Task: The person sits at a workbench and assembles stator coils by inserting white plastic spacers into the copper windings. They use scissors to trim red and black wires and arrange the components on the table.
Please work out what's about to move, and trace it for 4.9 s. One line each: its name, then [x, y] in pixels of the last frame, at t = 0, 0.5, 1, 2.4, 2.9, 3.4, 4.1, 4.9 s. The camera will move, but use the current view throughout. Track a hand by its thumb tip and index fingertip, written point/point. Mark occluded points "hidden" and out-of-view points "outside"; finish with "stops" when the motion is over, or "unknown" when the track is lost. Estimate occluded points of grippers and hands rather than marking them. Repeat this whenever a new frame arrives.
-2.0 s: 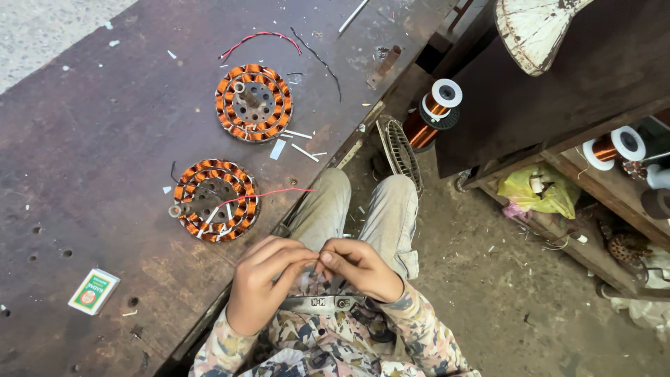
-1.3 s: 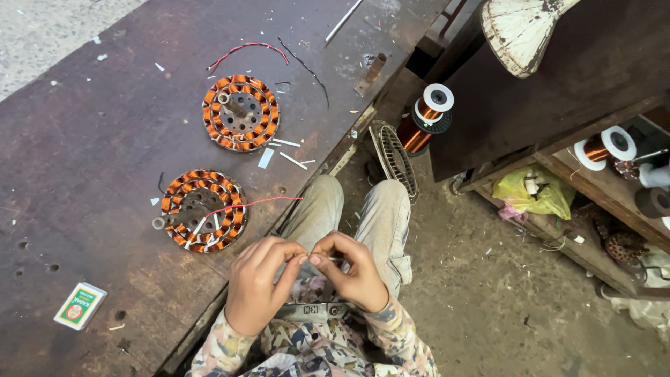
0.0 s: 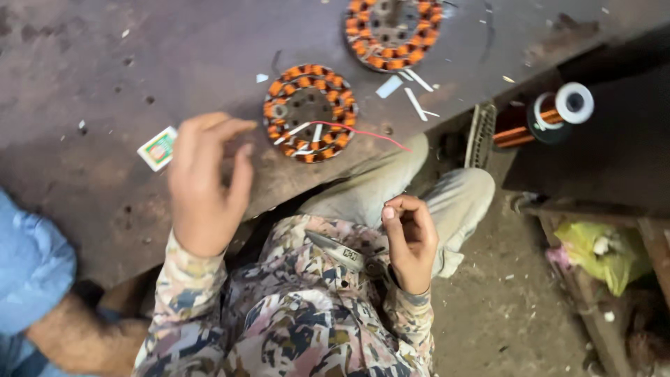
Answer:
short red wire: hidden [335, 163] [340, 183] hidden hidden hidden hidden hidden
left hand: [250, 152]/[247, 133] [280, 154]/[278, 146] [304, 188]/[300, 176] [291, 173]/[282, 161] [292, 174]/[287, 165] [286, 152]/[286, 144] [294, 144]/[291, 138] [292, 154]/[290, 145]
right hand: [384, 212]/[387, 206] [329, 169]/[330, 166] [326, 178]/[330, 171] [307, 170]/[302, 157] [301, 165]/[298, 158] stops

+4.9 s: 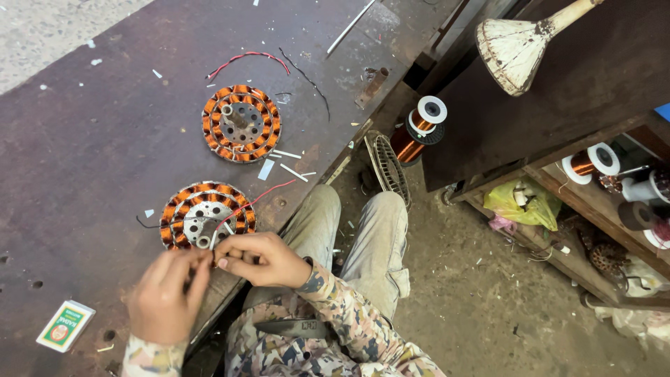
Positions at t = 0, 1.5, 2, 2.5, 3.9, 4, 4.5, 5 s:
left hand: [208, 263]/[202, 256] [216, 269]/[211, 258] [224, 282]/[219, 270] [226, 282]/[220, 270] [233, 279]/[224, 274] [226, 272]/[217, 268] [218, 267]/[210, 262] [221, 274]/[213, 271]
right hand: [225, 266]/[220, 260] [228, 264]/[221, 256] [230, 265]/[222, 258] [229, 264]/[222, 258] [244, 262]/[242, 258] stops

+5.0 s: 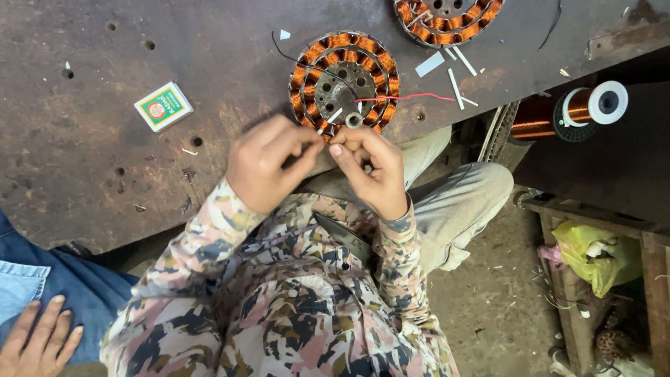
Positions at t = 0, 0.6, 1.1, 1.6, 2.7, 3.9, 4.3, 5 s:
large metal scissors: [356, 243] [356, 243] [356, 243] [356, 243] [356, 243] [354, 213] [374, 251] [362, 240]
left hand: [318, 150]/[314, 142] [327, 162]/[323, 153] [315, 149]/[315, 137] [312, 141]/[322, 127] [330, 126]/[325, 119] [349, 121]/[346, 110] [327, 152]/[330, 143] [321, 155]/[328, 140]
right hand: [335, 149]/[337, 143] [340, 149]/[340, 143] [325, 148]/[324, 140] [328, 139]/[325, 130] unknown

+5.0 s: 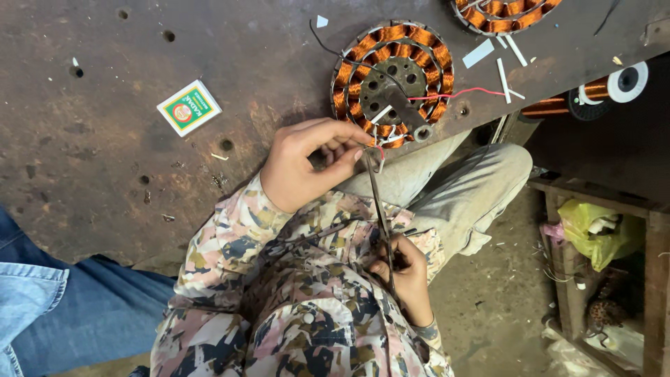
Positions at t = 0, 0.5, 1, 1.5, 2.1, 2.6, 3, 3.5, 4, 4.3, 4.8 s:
large metal scissors: [385, 232] [385, 224] [380, 221] [378, 220] [376, 224] [380, 232] [383, 226] [381, 223] [375, 216] [369, 201] [380, 234]
left hand: [356, 155]/[364, 138] [353, 155]/[364, 142] [353, 153]/[366, 139] [366, 163]/[361, 149] [364, 159]/[359, 146] [363, 157]/[370, 136] [363, 156]/[364, 127] [352, 144]/[352, 135] [347, 144]/[350, 138] [347, 141]/[352, 136] [330, 113]/[331, 122]
right hand: [370, 265]/[385, 258] [369, 256]/[387, 255] [364, 254]/[382, 251] [360, 244]/[380, 247] [355, 239]/[381, 244] [366, 266]/[379, 250] [387, 269]/[375, 253] [387, 269]/[378, 254] [377, 258]/[369, 243] [374, 243]/[367, 235] [374, 262]/[388, 252]

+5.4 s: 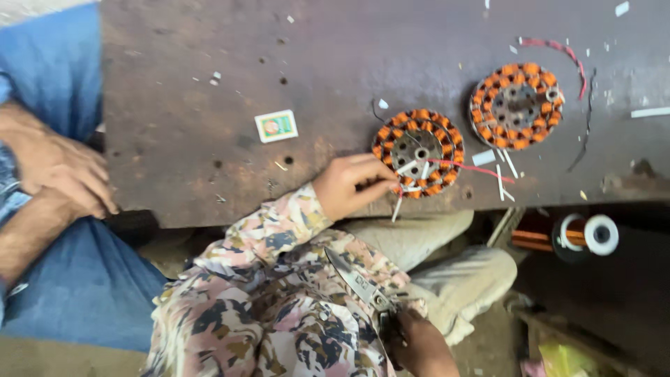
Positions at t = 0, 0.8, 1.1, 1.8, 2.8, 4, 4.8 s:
large metal scissors: [377, 301] [358, 284] stops
short red wire: [400, 192] [400, 186] [401, 183] [397, 187] [388, 192] [397, 198] [407, 211]
white plastic sleeve: [397, 208] [408, 207] [417, 209] [427, 209] [407, 200] [410, 203] [420, 209]
left hand: [389, 186]/[390, 180] [386, 178]/[382, 172] [379, 183]/[402, 172] [370, 176]/[382, 170] [371, 186]/[378, 175] stops
right hand: [392, 340]/[394, 312] [399, 204]/[403, 204] [404, 202]/[412, 194] [411, 206]/[418, 196] [394, 199]/[399, 199] [399, 191]/[396, 202] [400, 210]/[408, 204]

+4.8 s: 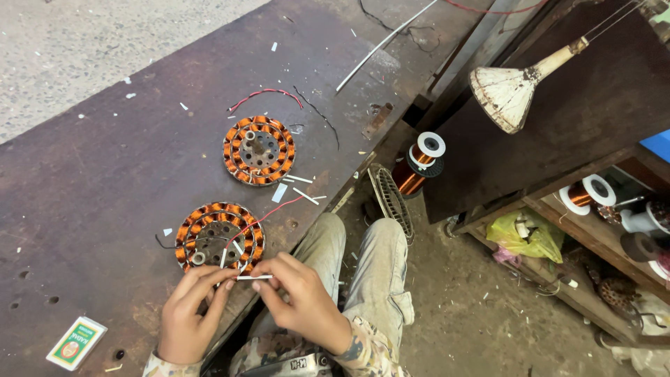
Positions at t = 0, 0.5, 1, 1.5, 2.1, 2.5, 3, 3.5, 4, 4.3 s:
short red wire: [270, 278] [266, 274] [263, 284] [266, 289] [241, 334] [249, 317] [257, 298] [247, 315] [250, 301] [248, 295]
white plastic sleeve: [253, 278] [247, 276] [241, 278] [243, 282] [231, 287] [232, 282] [234, 282] [237, 282] [241, 276] hidden
left hand: [229, 286]/[230, 271] [230, 285]/[231, 269] [231, 286]/[230, 267] [229, 286]/[228, 275] [225, 289]/[225, 273] [227, 289]/[227, 273] [229, 289]/[227, 272] [227, 285]/[224, 264] [233, 281]/[239, 252] [234, 278]/[240, 246]
right hand: [255, 287]/[258, 276] [261, 280]/[259, 272] [252, 288]/[257, 281] [262, 299]/[265, 290] [274, 326]/[258, 312] [262, 311]/[249, 299] [267, 296]/[257, 292] [264, 295]/[243, 279] [262, 290]/[242, 275] [257, 288]/[242, 275]

